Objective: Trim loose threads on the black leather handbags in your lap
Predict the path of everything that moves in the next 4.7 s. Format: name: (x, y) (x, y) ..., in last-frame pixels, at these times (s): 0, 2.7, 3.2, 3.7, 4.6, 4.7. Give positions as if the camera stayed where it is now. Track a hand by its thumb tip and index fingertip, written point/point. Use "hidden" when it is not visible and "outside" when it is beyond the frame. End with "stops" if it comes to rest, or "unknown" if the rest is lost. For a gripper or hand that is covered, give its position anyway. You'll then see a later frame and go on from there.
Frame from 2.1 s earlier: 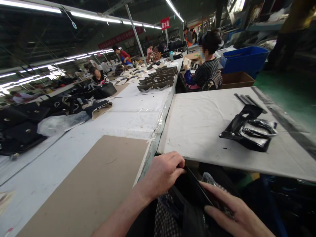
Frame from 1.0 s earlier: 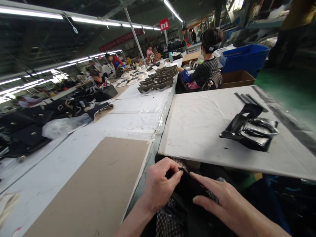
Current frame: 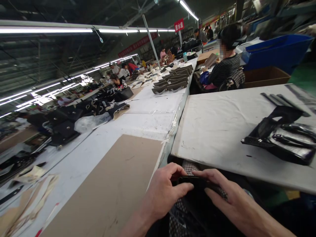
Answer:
black leather handbag: (200, 209) hidden hidden (193, 176) (204, 206) (201, 202)

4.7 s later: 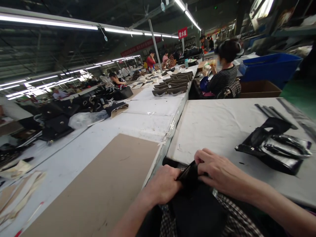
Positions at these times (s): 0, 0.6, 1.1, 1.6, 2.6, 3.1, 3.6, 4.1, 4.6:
black leather handbag: (195, 205) (179, 199) (186, 203) (188, 207) (182, 206) (187, 207) (183, 208) (185, 209) (196, 201)
left hand: (179, 186)/(181, 190) (172, 185)/(168, 184) (179, 184)/(180, 180) (167, 184)/(170, 187) (181, 180)/(180, 182) (188, 177)/(188, 183) (186, 176)/(189, 181) (187, 178)/(188, 180) (181, 159)/(184, 160)
right hand: (203, 177)/(204, 181) (187, 162)/(189, 169) (193, 166)/(196, 171) (194, 163)/(197, 170) (191, 173)/(195, 179) (199, 178)/(199, 184) (200, 175)/(197, 177) (198, 172)/(201, 174) (205, 145)/(196, 146)

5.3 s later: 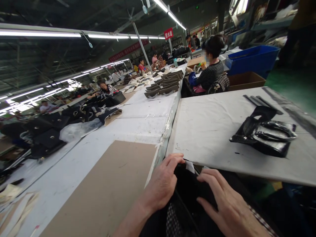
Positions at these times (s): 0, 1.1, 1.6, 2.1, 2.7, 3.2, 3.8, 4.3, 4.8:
black leather handbag: (193, 201) (195, 206) (184, 205) (195, 209) (202, 197) (195, 194) (194, 199) (202, 212) (197, 206)
left hand: (167, 178)/(185, 165) (181, 173)/(185, 173) (176, 174)/(186, 175) (191, 176)/(191, 180) (192, 169)/(189, 170) (189, 165)/(186, 166) (187, 165)/(184, 167) (189, 171)/(185, 173) (185, 181)/(181, 167)
right hand: (207, 193)/(199, 181) (195, 171)/(194, 175) (186, 218)/(194, 214) (205, 201)/(199, 199) (213, 182)/(204, 168) (199, 173)/(199, 173) (197, 171)/(197, 177) (190, 181)/(190, 177) (193, 174)/(193, 181)

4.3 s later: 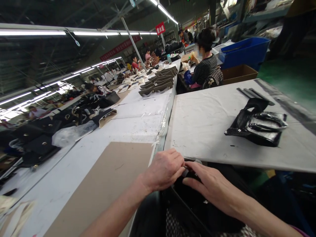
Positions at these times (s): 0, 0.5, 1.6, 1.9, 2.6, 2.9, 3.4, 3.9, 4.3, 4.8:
black leather handbag: (197, 207) (193, 203) (190, 197) (189, 199) (193, 202) (196, 200) (192, 200) (192, 194) (191, 194) (190, 203)
left hand: (185, 168)/(181, 170) (180, 179)/(176, 164) (175, 162)/(178, 166) (174, 163)/(177, 166) (182, 184)/(170, 157) (171, 176)/(167, 158) (175, 169)/(177, 168) (177, 161)/(181, 162) (177, 160)/(178, 164) (174, 165)/(171, 159)
right hand: (186, 177)/(186, 174) (189, 170)/(189, 178) (187, 169)/(179, 163) (186, 168)/(179, 161) (181, 163)/(181, 171) (185, 165)/(190, 174) (187, 165)/(188, 174) (188, 164)/(181, 162) (186, 161)/(183, 165) (180, 170)/(177, 169)

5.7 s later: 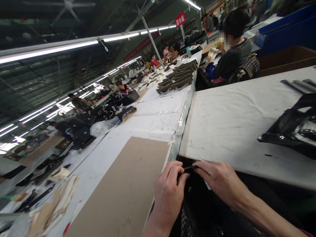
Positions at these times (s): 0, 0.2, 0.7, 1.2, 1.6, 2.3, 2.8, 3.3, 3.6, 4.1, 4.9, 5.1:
black leather handbag: (205, 209) (206, 209) (208, 209) (207, 209) (207, 210) (207, 212) (203, 216) (201, 214) (202, 211) (199, 210) (201, 227) (205, 226)
left hand: (183, 174)/(184, 177) (185, 174)/(187, 177) (189, 174)/(192, 180) (187, 173)/(189, 177) (186, 173)/(190, 177) (186, 173)/(185, 178) (183, 178)/(179, 173) (180, 184)/(184, 179) (181, 182)/(184, 177) (181, 179)/(183, 187) (177, 188)/(185, 189) (181, 186)/(186, 195)
right hand: (197, 169)/(192, 169) (198, 168)/(192, 168) (200, 168)/(194, 168) (199, 169)/(193, 168) (198, 169)/(192, 167) (196, 171)/(189, 169) (191, 174)/(187, 178) (192, 172)/(189, 173) (192, 171)/(189, 174) (190, 174)/(191, 181) (185, 183)/(183, 186) (187, 184)/(186, 187)

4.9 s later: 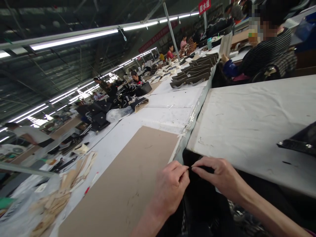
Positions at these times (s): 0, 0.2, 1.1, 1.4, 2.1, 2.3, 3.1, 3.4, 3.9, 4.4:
black leather handbag: (206, 205) (210, 205) (204, 204) (203, 204) (201, 207) (204, 208) (214, 216) (216, 216) (216, 218) (208, 211)
left hand: (187, 171)/(194, 173) (190, 170)/(194, 178) (180, 183)/(182, 195) (178, 180)/(181, 195) (176, 180)/(180, 191) (182, 181)/(184, 193) (186, 201)/(189, 215) (185, 202)/(188, 218) (186, 187)/(190, 201) (183, 176)/(187, 183)
right hand: (195, 168)/(192, 171) (196, 169)/(194, 172) (191, 166)/(190, 168) (191, 167)/(190, 169) (192, 175)/(190, 175) (193, 173)/(186, 170) (192, 171)/(187, 176) (193, 175)/(189, 180) (193, 177)/(193, 184) (192, 171)/(188, 171)

